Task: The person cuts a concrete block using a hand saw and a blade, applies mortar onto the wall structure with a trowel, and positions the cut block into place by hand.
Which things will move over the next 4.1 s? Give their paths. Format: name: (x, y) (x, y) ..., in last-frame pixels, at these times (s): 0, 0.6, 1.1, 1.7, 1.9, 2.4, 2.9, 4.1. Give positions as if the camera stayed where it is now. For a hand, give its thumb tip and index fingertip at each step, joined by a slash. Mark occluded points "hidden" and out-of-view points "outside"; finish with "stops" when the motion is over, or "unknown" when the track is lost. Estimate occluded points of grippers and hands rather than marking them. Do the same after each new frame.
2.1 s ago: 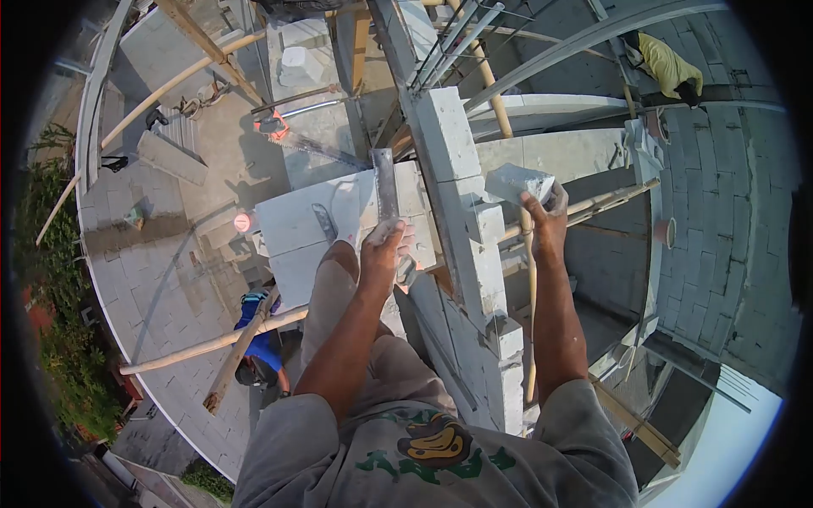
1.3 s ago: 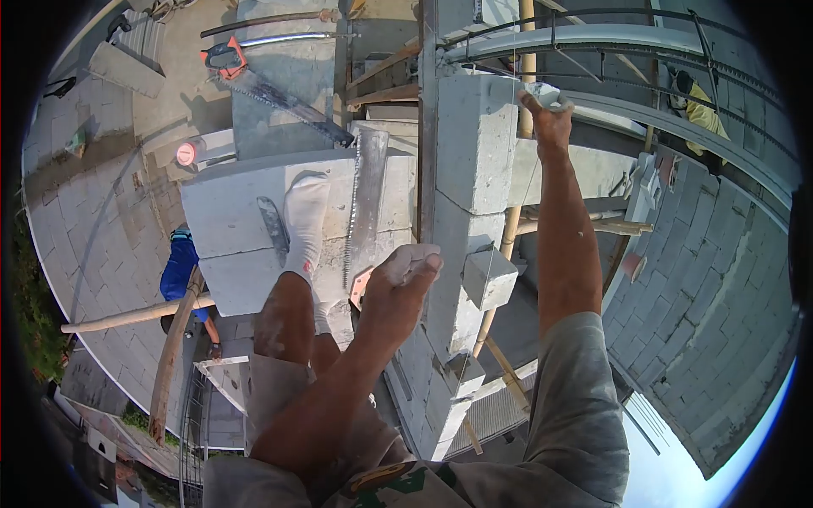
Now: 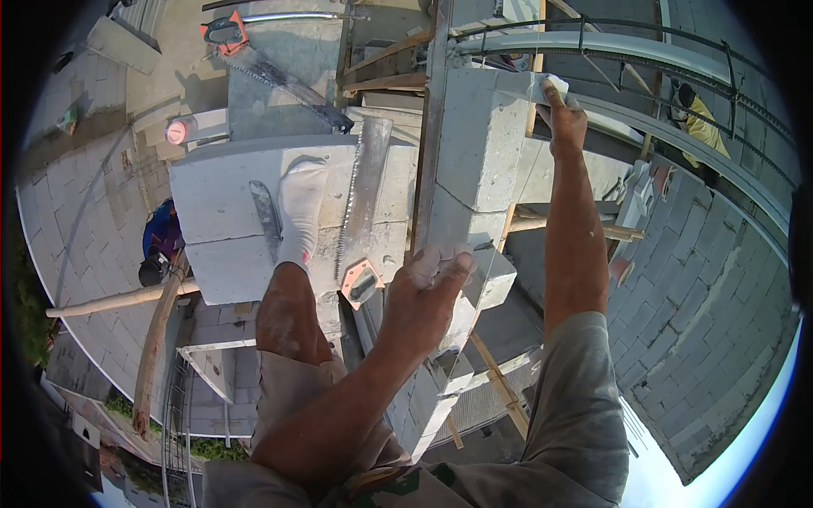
small cut concrete block: (547, 88) (549, 88) (555, 92) (598, 153) (550, 217) (508, 287) (508, 294) (331, 412)
left hand: (466, 258)/(468, 258) (466, 260)/(467, 256) (470, 254)/(471, 250) (469, 247)/(454, 227) (468, 241)/(457, 215) (470, 312)/(491, 246) (507, 318)/(497, 266) (403, 403)/(396, 390)
right hand: (545, 85)/(548, 88) (545, 84)/(547, 87) (557, 106)/(580, 91) (612, 178)/(618, 147) (585, 236)/(560, 199) (522, 312)/(504, 230) (486, 334)/(531, 287) (331, 419)/(318, 419)

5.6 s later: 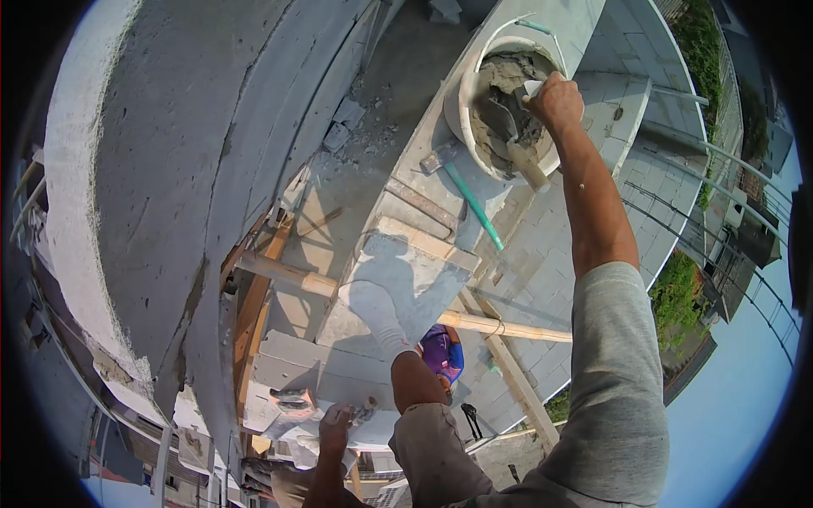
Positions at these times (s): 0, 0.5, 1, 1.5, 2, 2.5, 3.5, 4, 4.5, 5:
small cut concrete block: (535, 90) (611, 134) outside outside (207, 486) (212, 479) (206, 473) stops
left hand: (348, 410)/(349, 405) (342, 434)/(346, 424) (300, 501)/(300, 485) outside outside outside stops
right hand: (525, 98)/(555, 85) (650, 142)/(609, 138) unknown

